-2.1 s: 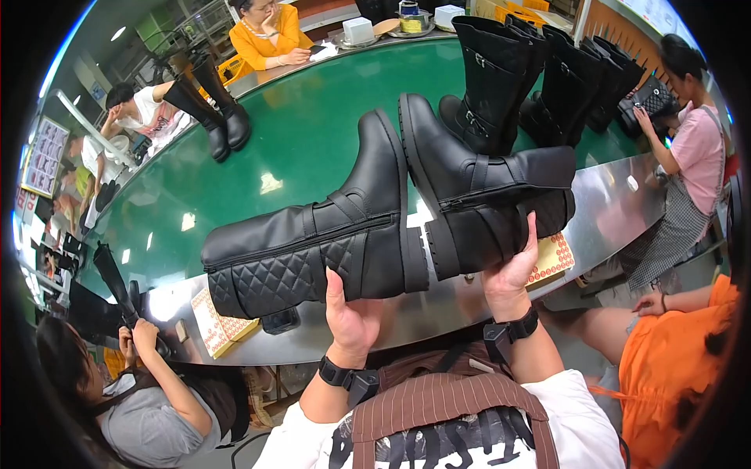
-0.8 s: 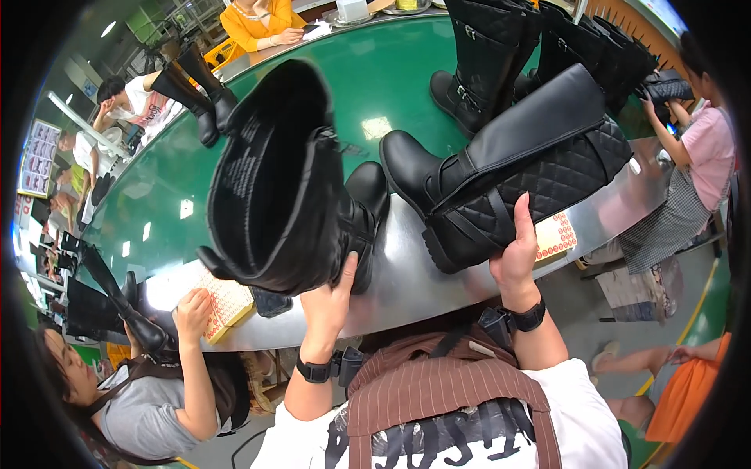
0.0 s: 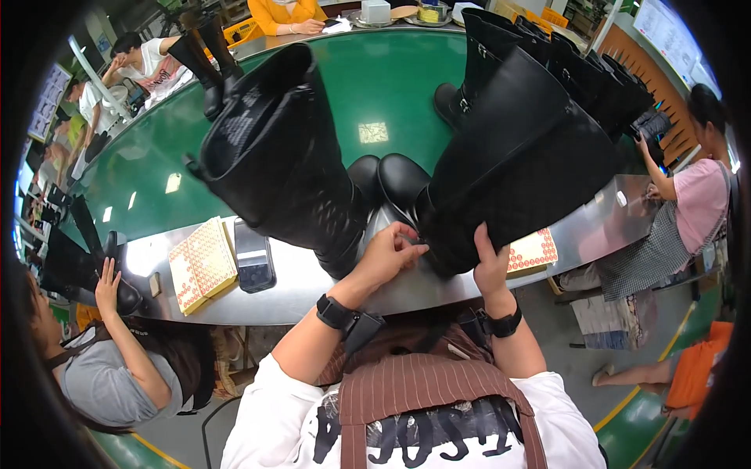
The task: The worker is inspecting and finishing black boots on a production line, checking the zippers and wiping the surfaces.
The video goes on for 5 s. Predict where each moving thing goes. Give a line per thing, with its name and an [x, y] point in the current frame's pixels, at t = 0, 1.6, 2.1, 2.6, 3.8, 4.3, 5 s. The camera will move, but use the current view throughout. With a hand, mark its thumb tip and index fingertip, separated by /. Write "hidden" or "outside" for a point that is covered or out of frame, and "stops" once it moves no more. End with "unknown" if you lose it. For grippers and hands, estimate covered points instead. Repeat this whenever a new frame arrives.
black quilted tall boot (first pair, left foot): [299, 176] [299, 176] [299, 176] [299, 176] [299, 176] [330, 185] [344, 190]
black quilted tall boot (first pair, right foot): [505, 170] [521, 178] [525, 188] [514, 191] [495, 187] [541, 211] [545, 214]
left hand: [426, 247]/[417, 240] [433, 126]/[434, 121] [420, 260]/[407, 233] [430, 270]/[425, 280] [345, 268]/[322, 237] [339, 214]/[374, 199] [372, 246]/[400, 226]
right hand: [482, 227]/[485, 210] [578, 307]/[597, 294] [545, 258]/[591, 197] [459, 277]/[466, 251] [444, 291]/[452, 251] [526, 261]/[495, 237] [519, 270]/[480, 242]

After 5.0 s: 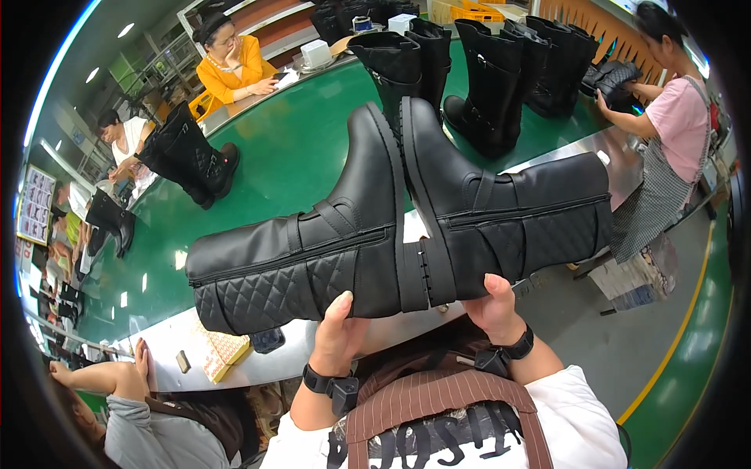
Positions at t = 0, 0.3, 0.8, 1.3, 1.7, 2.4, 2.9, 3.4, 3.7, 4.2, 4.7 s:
black quilted tall boot (first pair, left foot): [315, 249] [315, 252] [303, 265] [268, 278] [333, 171] [488, 291] [382, 189] [268, 163] [275, 165] [284, 167] [303, 198]
black quilted tall boot (first pair, right foot): [505, 217] [500, 216] [502, 220] [537, 210] [296, 251] [427, 184] [518, 81] [394, 123] [387, 132] [393, 128] [447, 154]
left hand: [342, 297]/[367, 270] [344, 299]/[368, 272] [329, 328]/[333, 289] [342, 315]/[336, 293] [359, 296]/[363, 281] [341, 256]/[344, 234] [315, 265]/[345, 244] [293, 275]/[318, 248] [295, 274]/[316, 249] [293, 275]/[316, 249] [314, 283]/[343, 257]
right hand: [491, 281]/[448, 263] [492, 281]/[448, 261] [497, 305]/[472, 260] [466, 297]/[466, 246] [418, 239]/[420, 196] [447, 225]/[416, 228] [450, 221]/[417, 219] [471, 221]/[438, 213] [464, 222]/[436, 215] [465, 222]/[437, 216] [434, 265]/[442, 209]

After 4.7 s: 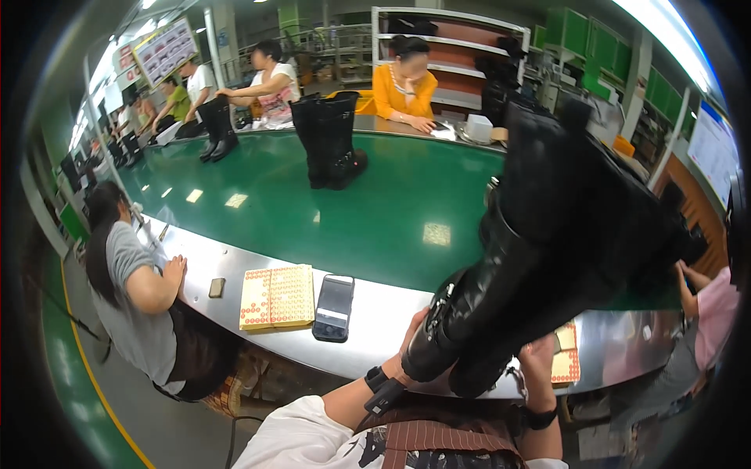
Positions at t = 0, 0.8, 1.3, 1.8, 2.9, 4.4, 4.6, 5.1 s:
black quilted tall boot (first pair, left foot): [499, 252] [486, 258] [460, 255] [419, 263] [420, 148] [415, 157] stops
black quilted tall boot (first pair, right foot): [563, 276] [449, 359] [410, 230] [368, 214] [396, 141] [393, 155] stops
small thread snips: [486, 371] [486, 371] [486, 371] [486, 371] [486, 371] [504, 361] [605, 372] [583, 325]
left hand: [433, 312]/[464, 306] [433, 345]/[427, 318] [453, 335]/[442, 296] [421, 276]/[409, 275] [421, 208]/[400, 185] [496, 333]/[483, 331] [457, 328]/[452, 334] [439, 254]/[439, 256]
right hand: [514, 348]/[534, 312] [460, 300]/[476, 281] [440, 344]/[452, 302] [510, 333]/[512, 304] [564, 311]/[560, 309] [510, 378]/[513, 371] [604, 381]/[607, 374] [587, 328]/[591, 320]

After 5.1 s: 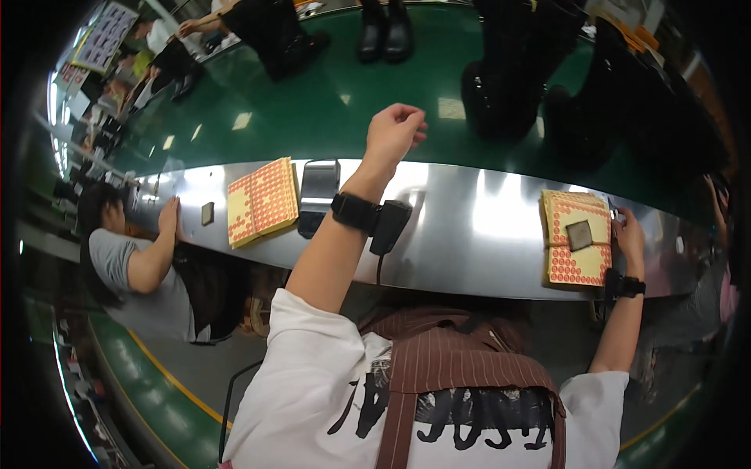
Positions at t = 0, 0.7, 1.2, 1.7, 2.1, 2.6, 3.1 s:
left hand: [422, 115]/[424, 119] [460, 140]/[468, 145] [474, 153]/[485, 162] [477, 164]/[486, 165] [478, 164]/[487, 166] [482, 161]/[490, 163] [475, 161]/[486, 164]
right hand: [618, 221]/[622, 212] [534, 170]/[522, 186] [495, 154]/[484, 165] [486, 167]/[478, 174] [486, 169]/[477, 175] [488, 164]/[481, 169] [484, 165]/[472, 171]

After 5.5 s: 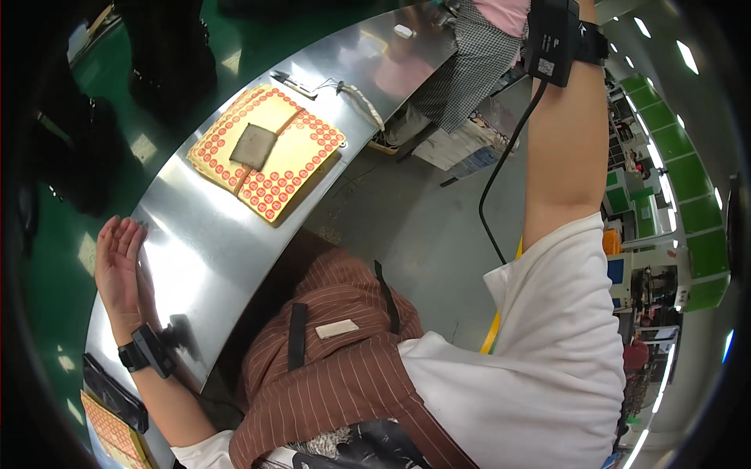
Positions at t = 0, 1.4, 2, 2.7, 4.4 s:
left hand: [105, 233]/[117, 219] [105, 233]/[117, 216] [105, 225]/[117, 210] [123, 226]/[128, 212] unknown

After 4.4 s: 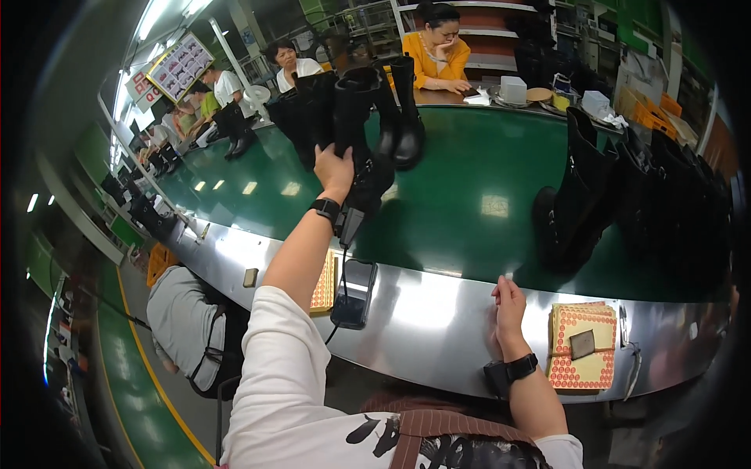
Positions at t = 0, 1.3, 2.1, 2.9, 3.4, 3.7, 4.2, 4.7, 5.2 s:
pair of black buckled boots: [354, 147] [326, 179] stops
black quilted tall boot (second pair, left foot): [575, 193] [575, 193] [546, 204] [435, 254] [395, 256] [452, 269] [561, 247] [479, 235] [488, 271]
black quilted tall boot (second pair, right foot): [616, 188] [616, 188] [581, 222] [560, 274] [569, 307] [614, 327] [643, 314] [637, 304] [648, 313]
left hand: [352, 150]/[340, 145] [472, 278]/[475, 275] [501, 291]/[473, 214] [471, 344]/[455, 298] [430, 336]/[430, 310] [482, 349]/[490, 327] [550, 321]/[556, 307] [465, 316]/[468, 297] [430, 316]/[329, 228]
right hand: [502, 277]/[495, 296] [603, 216]/[638, 187] [569, 179]/[589, 148] [509, 347]/[559, 302] [526, 364]/[536, 353] [560, 376]/[568, 369] [606, 354]/[612, 352] [600, 345]/[605, 352] [546, 361]/[563, 352]

